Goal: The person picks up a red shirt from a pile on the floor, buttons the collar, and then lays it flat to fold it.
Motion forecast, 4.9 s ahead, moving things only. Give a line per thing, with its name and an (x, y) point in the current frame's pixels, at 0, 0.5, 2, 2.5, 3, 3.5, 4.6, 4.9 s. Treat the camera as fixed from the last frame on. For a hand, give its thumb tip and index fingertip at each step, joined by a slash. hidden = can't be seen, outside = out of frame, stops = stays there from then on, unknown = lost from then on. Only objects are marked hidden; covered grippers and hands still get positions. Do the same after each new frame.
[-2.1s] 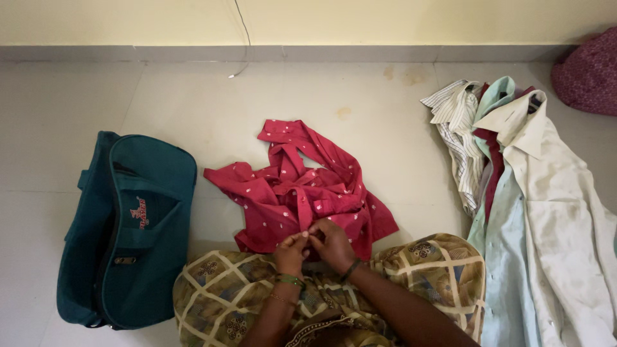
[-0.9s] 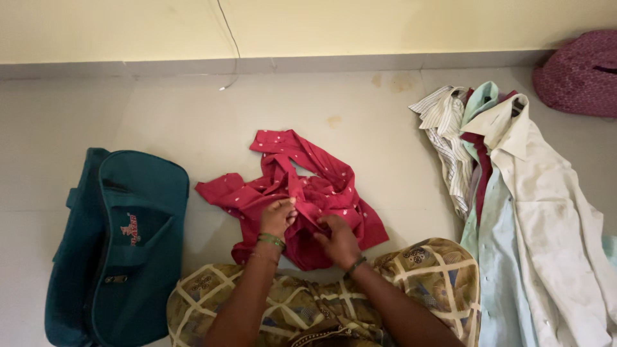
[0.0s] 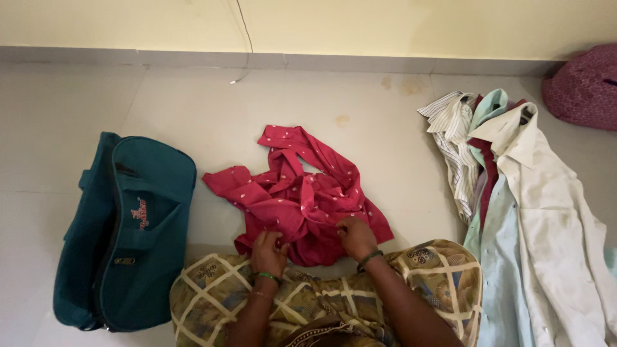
left hand: (287, 246)/(279, 236) (274, 251)/(271, 242) (288, 235)/(289, 234) (313, 243)/(310, 236) (309, 231)/(308, 232) (311, 236)/(305, 223) (309, 247)/(299, 233) (308, 245)/(299, 235)
right hand: (339, 231)/(339, 225) (342, 235)/(341, 229) (340, 247)/(333, 237) (333, 240)/(328, 236) (336, 246)/(333, 244) (319, 249)/(322, 247) (316, 244)/(319, 238) (316, 242)/(318, 241)

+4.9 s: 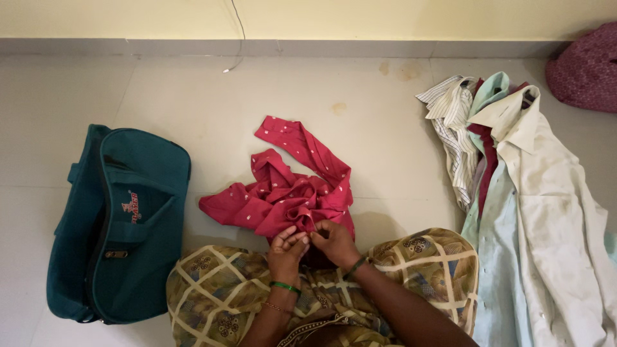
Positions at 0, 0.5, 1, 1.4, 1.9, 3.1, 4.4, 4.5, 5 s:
left hand: (304, 238)/(295, 228) (306, 238)/(296, 228) (304, 237)/(294, 229) (304, 238)/(299, 233) (311, 239)/(302, 232) (308, 231)/(299, 223) (299, 247)/(295, 241) (299, 247)/(295, 241) (301, 246)/(304, 244)
right hand: (312, 234)/(314, 233) (312, 235)/(312, 237) (315, 235)/(313, 237) (311, 238)/(313, 239) (313, 240)/(316, 232) (318, 230)/(318, 232) (335, 233)/(336, 229) (331, 240)/(334, 235) (311, 241)/(311, 242)

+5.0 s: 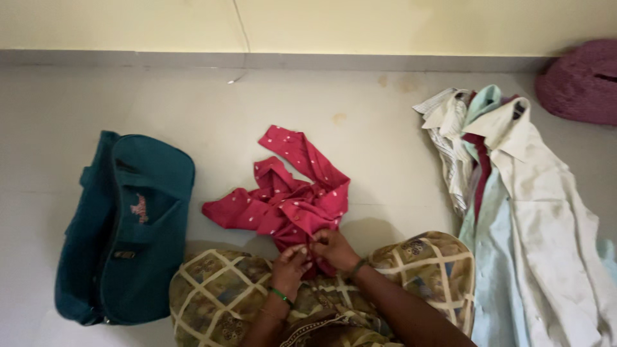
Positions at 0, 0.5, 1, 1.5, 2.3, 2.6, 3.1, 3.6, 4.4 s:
left hand: (303, 250)/(306, 248) (302, 249)/(297, 246) (307, 249)/(308, 246) (307, 246)/(307, 242) (309, 242)/(308, 239) (309, 245)/(308, 242) (313, 243)/(310, 242) (304, 239)/(301, 240) (310, 236)/(307, 237)

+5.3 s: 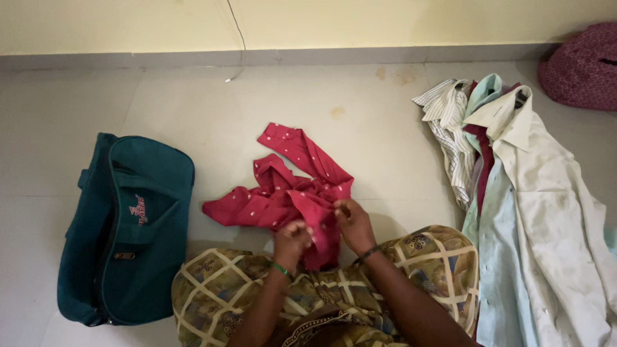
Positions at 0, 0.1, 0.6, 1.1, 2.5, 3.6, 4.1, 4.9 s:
left hand: (310, 231)/(310, 228) (319, 252)/(323, 250) (289, 226)/(287, 220) (290, 210)/(292, 207) (293, 229)/(297, 229) (311, 265)/(309, 264) (321, 284)/(317, 280) (278, 258)/(279, 247)
right hand: (338, 211)/(337, 206) (340, 211)/(333, 198) (327, 265)/(322, 262) (320, 251)/(314, 249) (325, 214)/(324, 204) (386, 177)/(381, 170) (373, 250)/(355, 219) (355, 236)/(345, 227)

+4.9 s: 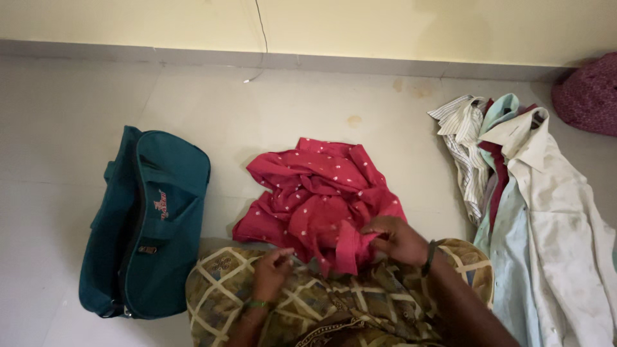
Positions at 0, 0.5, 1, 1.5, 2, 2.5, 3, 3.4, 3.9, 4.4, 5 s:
red shirt with white dots: (320, 202) (315, 200) (314, 184) (288, 166) (283, 187) (355, 168) (380, 152) (346, 96) (336, 76) (349, 100) (390, 115)
left hand: (292, 261)/(292, 250) (319, 224)/(318, 213) (280, 116)/(283, 109) (235, 87)/(231, 85) (211, 119)/(200, 123) (258, 190)/(259, 173) (232, 156)/(232, 148) outside outside outside outside
right hand: (372, 242)/(362, 232) (379, 183)/(364, 177) (379, 153)/(379, 152) (364, 159)/(360, 140) (383, 142)/(380, 140) (383, 28)/(380, 18) outside outside outside outside (603, 3)/(596, 9)

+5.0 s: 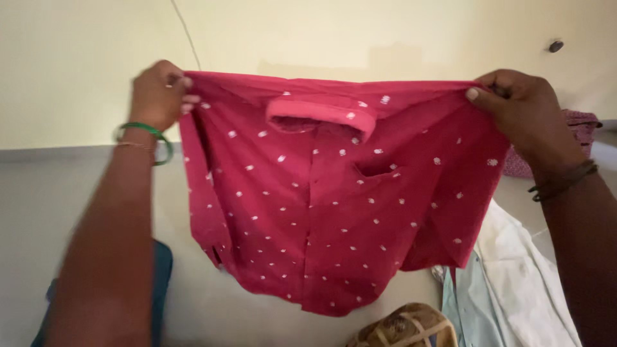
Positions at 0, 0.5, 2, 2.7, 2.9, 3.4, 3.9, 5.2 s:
red shirt with white dots: (328, 188) (425, 140) (301, 235) (300, 246) (296, 244) (295, 240) (292, 238) (303, 237)
left hand: (185, 79)/(186, 79) (283, 12)/(284, 15) (192, 214)/(187, 201) outside/(253, 297) outside/(251, 299) outside/(293, 329) outside (267, 341)/(245, 296)
right hand: (471, 93)/(470, 95) (592, 72)/(590, 71) (324, 255)/(324, 250) (359, 303)/(362, 304) (355, 341)/(359, 340) (414, 273)/(410, 271) (430, 271)/(433, 272) (438, 281)/(434, 277)

